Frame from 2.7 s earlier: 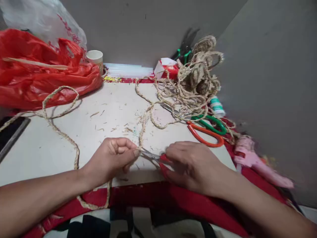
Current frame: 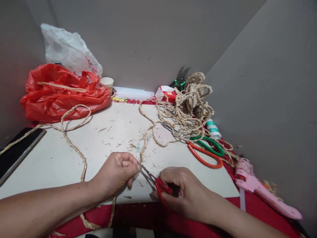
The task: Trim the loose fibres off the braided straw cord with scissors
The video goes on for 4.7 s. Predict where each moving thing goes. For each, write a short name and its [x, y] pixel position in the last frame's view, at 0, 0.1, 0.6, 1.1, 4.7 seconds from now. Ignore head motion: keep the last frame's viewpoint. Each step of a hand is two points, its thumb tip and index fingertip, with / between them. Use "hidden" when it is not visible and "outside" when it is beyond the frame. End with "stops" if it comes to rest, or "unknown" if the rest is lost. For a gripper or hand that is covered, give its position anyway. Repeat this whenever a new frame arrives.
small red-handled scissors: [156, 181] [157, 181] [160, 179] [165, 173] [171, 127]
braided straw cord: [142, 157] [142, 157] [142, 157] [142, 154] [146, 169]
left hand: [145, 165]/[138, 170] [145, 166]/[139, 170] [145, 166]/[139, 170] [141, 160]/[138, 165] outside
right hand: [162, 193]/[174, 195] [163, 191]/[176, 194] [166, 193]/[180, 194] [160, 185]/[180, 189] [174, 118]/[158, 128]

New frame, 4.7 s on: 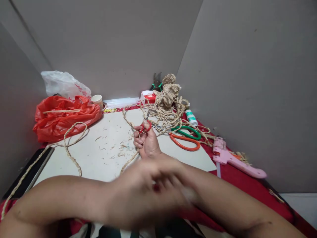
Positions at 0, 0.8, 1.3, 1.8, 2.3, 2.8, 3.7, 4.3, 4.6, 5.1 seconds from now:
small red-handled scissors: [145, 126] [156, 115] [151, 122] [135, 156] [133, 161] [128, 153] [133, 153] [147, 151] [149, 157] [147, 163]
braided straw cord: [132, 161] [143, 143] [128, 140] [130, 138] [130, 140] [127, 134] [126, 139] [130, 140] [132, 142] [133, 147]
left hand: [166, 192]/[165, 189] [146, 143]/[143, 150] [130, 143]/[128, 148] [135, 145]/[133, 151] [134, 148]/[131, 157] [129, 140]/[122, 150] [134, 147]/[129, 152] [132, 146]/[139, 144] [135, 147]/[135, 151] [136, 154]/[132, 155]
right hand: [145, 119]/[137, 128] [160, 107]/[150, 121] [145, 123]/[146, 135] [127, 163]/[141, 166] [130, 171]/[139, 171] [132, 159]/[141, 173] [134, 159]/[142, 162] [141, 158]/[154, 163] [149, 164]/[158, 165] [151, 167]/[156, 167]

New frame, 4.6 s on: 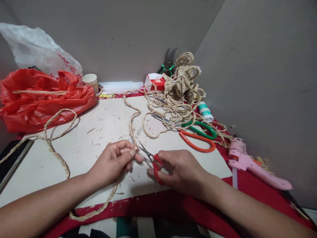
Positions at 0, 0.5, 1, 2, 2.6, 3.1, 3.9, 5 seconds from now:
small red-handled scissors: [153, 159] [150, 166] [151, 168] [152, 166] [150, 164] [150, 165] [148, 166] [149, 169]
braided straw cord: [134, 141] [135, 148] [136, 151] [135, 147] [137, 146] [135, 147] stops
left hand: [138, 149]/[137, 153] [139, 158]/[133, 158] [142, 163]/[136, 162] [139, 158]/[135, 158] [140, 158]/[136, 157] [138, 157]/[135, 157] [139, 160]/[135, 161] [140, 161]/[134, 162]
right hand: [154, 169]/[164, 170] [155, 172]/[161, 171] [156, 174]/[164, 174] [157, 169]/[167, 175] [156, 170]/[164, 171] [153, 171]/[163, 173] [154, 170]/[164, 174] [154, 172]/[164, 177]

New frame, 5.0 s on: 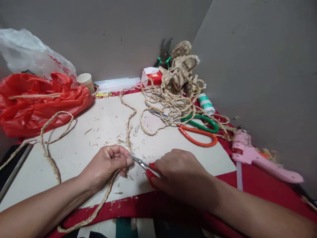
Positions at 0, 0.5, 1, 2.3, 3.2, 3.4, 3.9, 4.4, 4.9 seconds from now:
small red-handled scissors: [147, 167] [146, 168] [152, 159] [158, 139] [150, 159] [151, 154] [149, 157] [149, 159] [152, 165]
braided straw cord: [129, 147] [129, 148] [130, 148] [146, 156] [130, 144] [129, 144] [131, 147] [134, 148] [135, 150]
left hand: [135, 160]/[130, 161] [134, 162]/[130, 161] [133, 157]/[131, 155] [143, 168]/[143, 172] [130, 151]/[134, 153] [129, 152]/[134, 155] [130, 154]/[135, 160] [133, 156]/[136, 162] [134, 161]/[135, 164]
right hand: [152, 170]/[162, 175] [151, 173]/[163, 176] [147, 167]/[169, 174] [154, 144]/[151, 159] [151, 169]/[161, 167] [153, 164]/[163, 162] [153, 164]/[160, 161] [154, 166]/[161, 163] [160, 168]/[169, 172]

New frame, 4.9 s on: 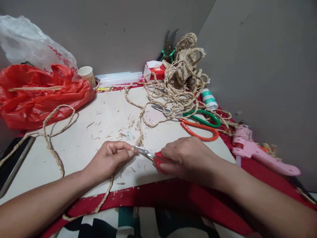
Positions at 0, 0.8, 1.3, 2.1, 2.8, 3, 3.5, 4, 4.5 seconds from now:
small red-handled scissors: [154, 157] [155, 150] [154, 150] [152, 154] [156, 147] [154, 150] stops
braided straw cord: [138, 143] [132, 137] [133, 138] [138, 143] [133, 141] [132, 139] [131, 139] [133, 141] [129, 140]
left hand: [137, 153]/[138, 156] [131, 142]/[135, 145] [134, 144]/[137, 147] [138, 150]/[138, 155] [133, 147]/[137, 150] [131, 144]/[136, 148] [125, 139]/[136, 143] [131, 147]/[135, 142] [128, 153]/[128, 149]
right hand: [161, 161]/[170, 164] [160, 156]/[167, 159] [158, 156]/[166, 157] [157, 159]/[167, 160] [158, 151]/[176, 160] [155, 156]/[170, 161] stops

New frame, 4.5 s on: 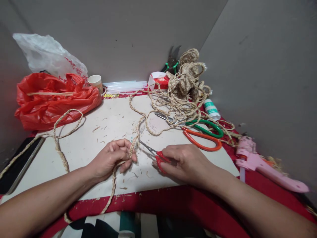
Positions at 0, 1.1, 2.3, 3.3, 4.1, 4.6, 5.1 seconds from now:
small red-handled scissors: [157, 155] [153, 156] [151, 161] [164, 140] [164, 139] [178, 138] [154, 170]
braided straw cord: [133, 145] [136, 144] [136, 147] [146, 155] [147, 158] [138, 147] [134, 144]
left hand: [132, 157]/[133, 153] [135, 150]/[137, 153] [132, 152]/[131, 160] [144, 164]/[147, 173] [145, 165]/[149, 170] [135, 151]/[138, 150] [133, 149]/[135, 147]
right hand: [158, 161]/[171, 168] [155, 163]/[164, 164] [156, 166]/[166, 171] [161, 144]/[149, 152] [159, 144]/[150, 148] [171, 145]/[166, 160] [159, 178]/[166, 197]

